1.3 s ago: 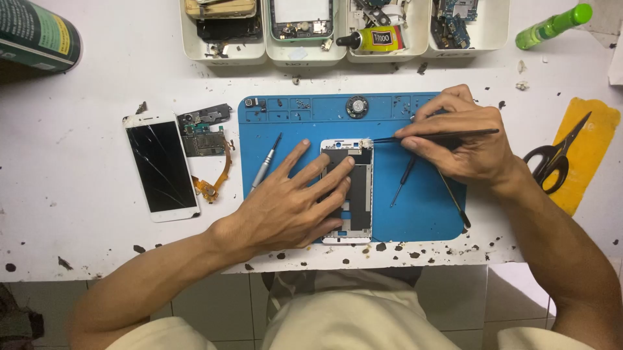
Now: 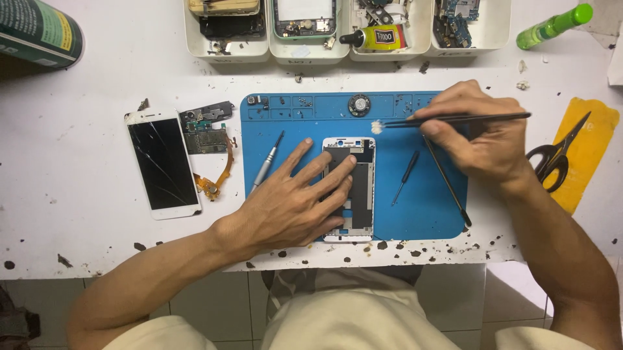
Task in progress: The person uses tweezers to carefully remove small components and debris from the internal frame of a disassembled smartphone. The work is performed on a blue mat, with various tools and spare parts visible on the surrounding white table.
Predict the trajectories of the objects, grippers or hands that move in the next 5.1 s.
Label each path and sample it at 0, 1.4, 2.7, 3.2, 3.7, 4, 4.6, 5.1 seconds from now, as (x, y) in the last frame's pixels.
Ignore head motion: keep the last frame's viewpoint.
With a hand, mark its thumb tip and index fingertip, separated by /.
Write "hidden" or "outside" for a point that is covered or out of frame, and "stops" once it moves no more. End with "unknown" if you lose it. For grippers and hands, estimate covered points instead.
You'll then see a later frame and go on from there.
black tweezers: (456, 120) (397, 143) (387, 146) (386, 147) (387, 146) (400, 140) (388, 151) (387, 150)
small white cotton wad: (377, 127) (330, 142) (324, 142) (323, 142) (324, 141) (332, 140) (328, 138) (327, 137)
right hand: (424, 128)/(421, 120) (365, 146)/(364, 137) (356, 151)/(354, 139) (356, 148)/(354, 137) (355, 148)/(354, 137) (368, 139)/(368, 131) (358, 149)/(359, 139) (356, 147)/(357, 137)

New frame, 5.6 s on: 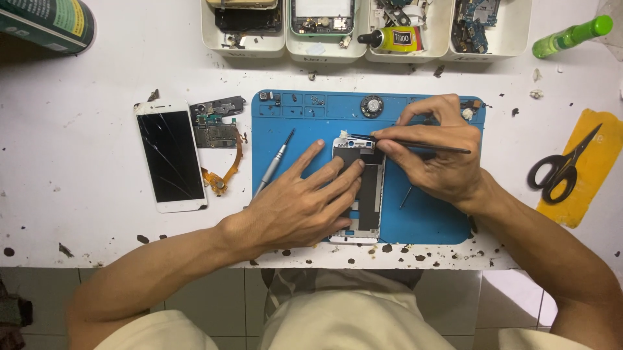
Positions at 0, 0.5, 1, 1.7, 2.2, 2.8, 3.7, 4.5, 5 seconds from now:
black tweezers: (411, 144) (404, 148) (400, 146) (400, 146) (412, 137) (404, 142) (397, 150) (406, 147) (417, 142)
small white cotton wad: (344, 135) (341, 139) (338, 138) (339, 138) (344, 134) (340, 137) (334, 144) (341, 143) (352, 140)
right hand: (380, 141)/(379, 133) (374, 146)/(375, 136) (371, 146)/(370, 134) (370, 145)/(369, 133) (382, 136)/(383, 124) (374, 143)/(375, 131) (367, 152)/(366, 141) (378, 149)/(376, 138) (386, 145)/(386, 133)

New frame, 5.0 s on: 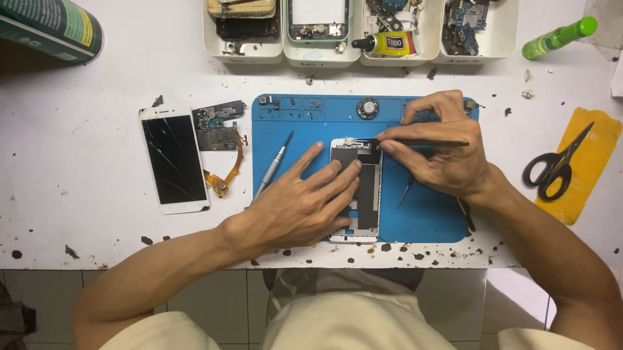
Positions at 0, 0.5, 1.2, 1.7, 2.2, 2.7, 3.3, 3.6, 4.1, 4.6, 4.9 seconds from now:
black tweezers: (413, 142) (401, 146) (405, 149) (415, 144) (407, 153) (422, 153) (413, 156) (413, 154) (407, 152) (406, 148) (415, 149)
right hand: (383, 145)/(382, 133) (374, 149)/(374, 137) (378, 149)/(378, 140) (387, 150)/(384, 132) (381, 155)/(375, 143) (396, 161)/(388, 146) (389, 161)/(379, 150) (389, 159)/(380, 151) (384, 156)/(376, 148) (383, 155)/(373, 146) (390, 157)/(381, 148)

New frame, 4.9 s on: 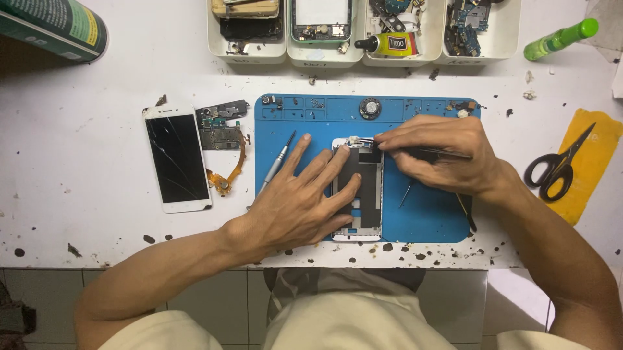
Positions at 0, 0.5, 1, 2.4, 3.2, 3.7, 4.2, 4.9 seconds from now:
black tweezers: (417, 149) (407, 153) (407, 149) (482, 109) (470, 122) (455, 136) (450, 161) (455, 159)
white phone internal frame: (357, 190) (357, 189) (356, 190) (354, 186) (349, 173) (349, 173) (353, 175) (354, 176)
small white cotton wad: (354, 140) (345, 140) (347, 141) (399, 121) (394, 142) (389, 149) (387, 154) (386, 155)
left hand: (354, 218)/(356, 179) (354, 218)/(358, 178) (354, 220)/(357, 179) (339, 193)/(326, 181) (343, 200)/(369, 162) (359, 200)/(365, 163) (360, 204)/(388, 155) (363, 205)/(385, 157)
right hand: (393, 157)/(384, 148) (384, 161)/(374, 150) (387, 154)/(376, 143) (448, 116)/(443, 102) (439, 139)/(434, 125) (422, 146)/(420, 136) (418, 169)/(420, 156) (420, 163)/(421, 153)

